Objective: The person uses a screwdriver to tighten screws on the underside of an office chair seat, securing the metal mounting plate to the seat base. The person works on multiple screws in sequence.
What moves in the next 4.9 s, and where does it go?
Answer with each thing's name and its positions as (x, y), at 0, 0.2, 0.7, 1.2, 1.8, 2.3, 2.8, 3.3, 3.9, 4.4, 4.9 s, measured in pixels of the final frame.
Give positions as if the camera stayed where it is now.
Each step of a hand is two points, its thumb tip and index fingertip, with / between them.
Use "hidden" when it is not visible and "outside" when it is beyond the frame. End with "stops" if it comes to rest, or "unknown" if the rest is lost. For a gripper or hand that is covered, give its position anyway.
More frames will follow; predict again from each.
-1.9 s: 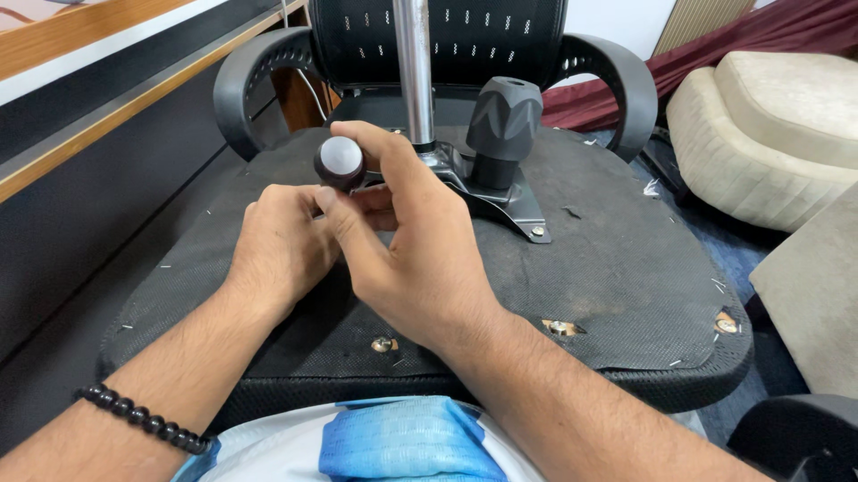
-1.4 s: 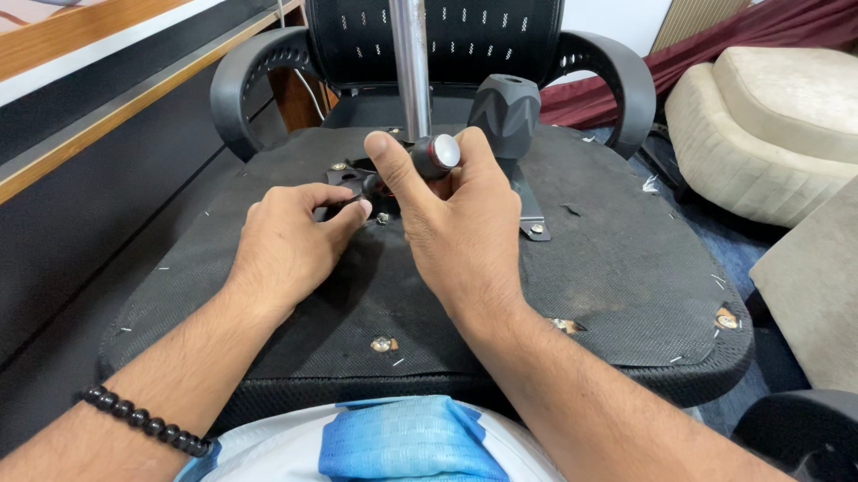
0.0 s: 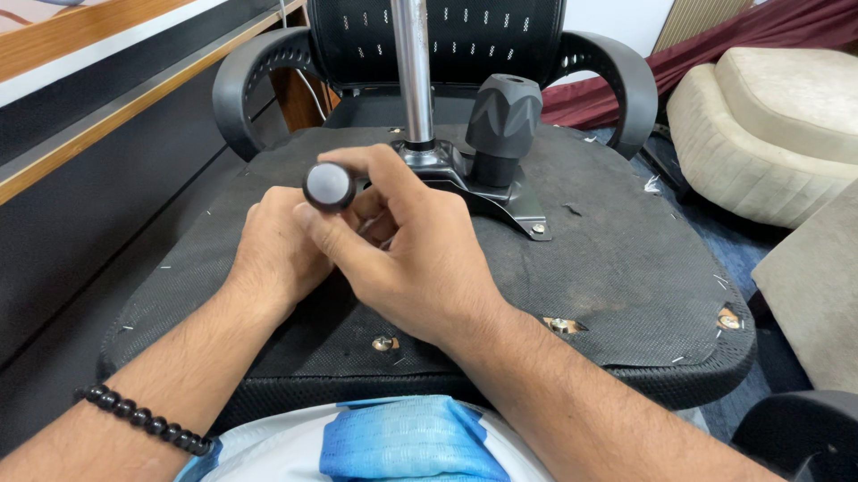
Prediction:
black and red screwdriver with silver cap: (330, 193) (359, 189) (352, 178) (359, 175) (385, 180) (391, 182) (351, 202) (339, 189) (337, 200) (364, 171) (371, 173)
left hand: (350, 224)/(339, 237) (351, 223)/(336, 234) (361, 216)/(347, 227) (362, 213)/(355, 216) (360, 215)/(354, 215) (358, 219)/(359, 208) (344, 220)/(339, 230) (347, 226)/(341, 235) (348, 222)/(337, 233) (359, 207)/(351, 220) (358, 213)/(356, 213)
right hand: (310, 217)/(331, 170) (323, 198)/(382, 198) (323, 185)/(353, 168) (321, 182)/(353, 157) (345, 178)/(401, 188) (351, 181)/(400, 202) (303, 207)/(365, 191) (298, 203)/(340, 169) (307, 218)/(355, 195) (345, 185)/(363, 132) (346, 180)/(371, 150)

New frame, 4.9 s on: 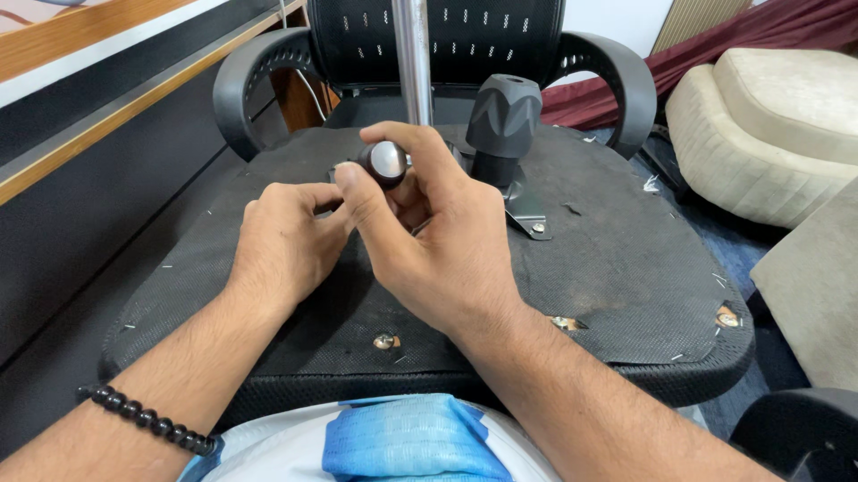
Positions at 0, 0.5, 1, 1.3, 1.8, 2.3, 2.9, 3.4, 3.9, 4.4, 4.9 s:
black and red screwdriver with silver cap: (373, 171) (372, 174) (354, 184) (381, 179) (373, 181) (384, 176) (366, 173) (376, 184) (385, 184) (390, 180) (392, 173)
left hand: (359, 212)/(357, 212) (357, 219)/(347, 219) (356, 219)/(342, 230) (361, 213)/(355, 223) (353, 220)/(343, 233) (361, 210)/(361, 212) (362, 213)/(356, 216) (357, 216)/(339, 231) (358, 208)/(349, 235) (359, 215)/(352, 229) (365, 215)/(364, 211)
right hand: (349, 178)/(373, 148) (341, 170)/(381, 165) (314, 190)/(357, 161) (347, 173)/(388, 151) (334, 175)/(379, 143) (351, 173)/(394, 154) (336, 186)/(365, 156) (337, 187)/(392, 191) (349, 191)/(406, 206) (334, 168)/(392, 158) (348, 153)/(393, 148)

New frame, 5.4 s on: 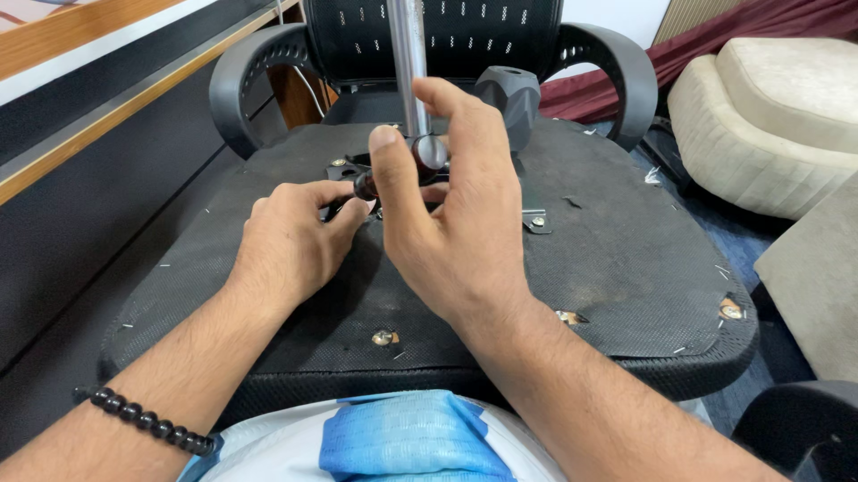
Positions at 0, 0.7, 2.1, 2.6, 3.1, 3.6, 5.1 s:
right hand: (386, 142)/(420, 91) (384, 172)/(396, 102) (381, 174)/(388, 103) (375, 163)/(410, 159) (378, 158)/(405, 146) (385, 151)/(403, 124) (351, 173)/(389, 122)

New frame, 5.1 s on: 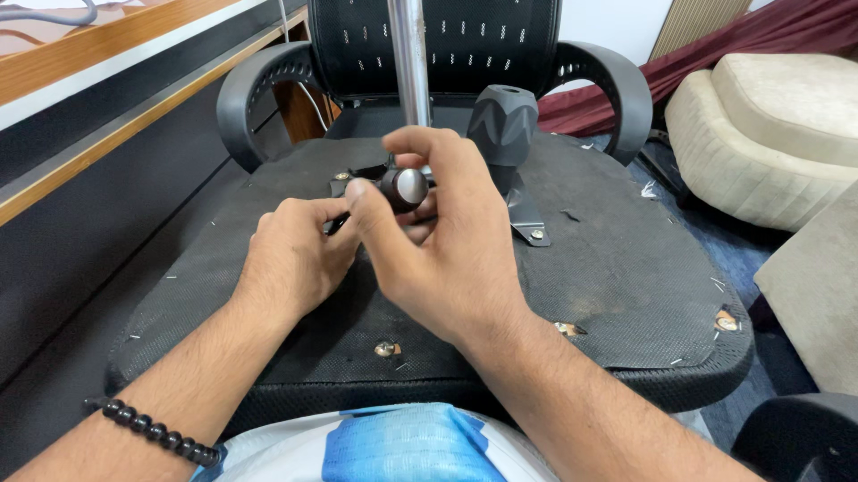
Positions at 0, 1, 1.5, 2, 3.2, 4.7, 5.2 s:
black and red screwdriver with silver cap: (387, 194) (394, 185) (394, 187) (395, 187) (405, 179) stops
left hand: (367, 228)/(359, 231) (361, 224)/(365, 222) (364, 226)/(362, 227) (363, 226)/(364, 216) stops
right hand: (357, 190)/(393, 142) (370, 177)/(404, 180) (372, 177)/(405, 176) (375, 168)/(413, 171) (395, 168)/(422, 154) (392, 173)/(424, 132) (392, 172)/(427, 129)

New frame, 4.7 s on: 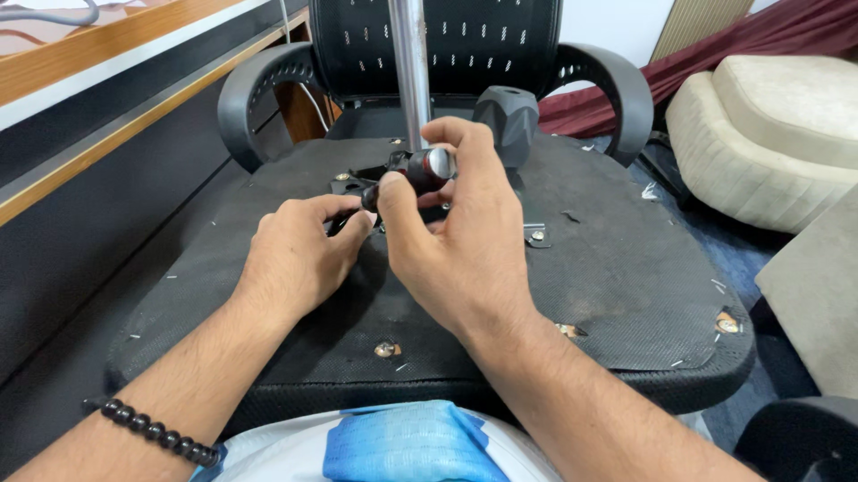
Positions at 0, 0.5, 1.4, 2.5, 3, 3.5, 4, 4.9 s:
right hand: (393, 173)/(425, 133) (393, 172)/(428, 130) (410, 171)/(417, 136) (388, 166)/(426, 137) (393, 163)/(426, 129) (395, 156)/(418, 138) (405, 170)/(422, 125) (409, 166)/(419, 127)

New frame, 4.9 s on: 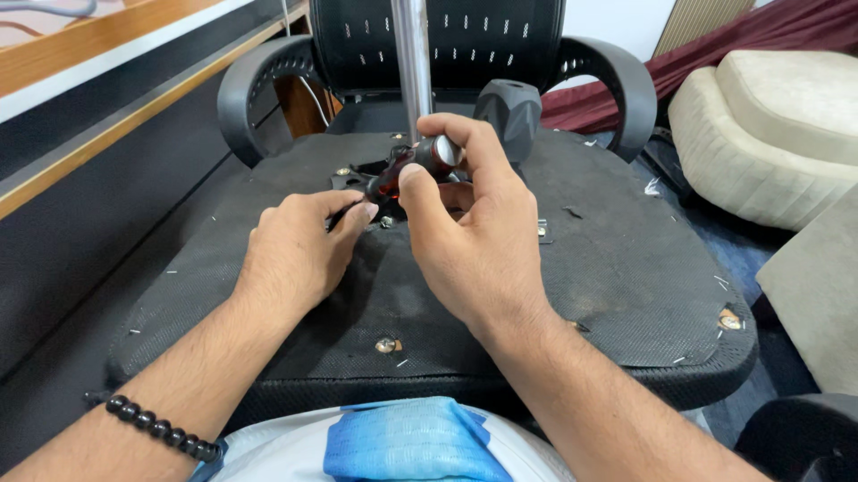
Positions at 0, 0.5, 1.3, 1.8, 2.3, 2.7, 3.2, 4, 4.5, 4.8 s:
black and red screwdriver with silver cap: (401, 170) (402, 173) (392, 177) (397, 174) (393, 179) (403, 172) (383, 175) (405, 169) stops
right hand: (410, 160)/(421, 120) (404, 145)/(416, 124) (379, 155)/(400, 142) (389, 158)/(402, 137) (377, 155)/(397, 133) (390, 132)/(441, 158) (388, 187)/(391, 133) (396, 166)/(434, 139) (403, 159)/(430, 106) (397, 158)/(425, 150)

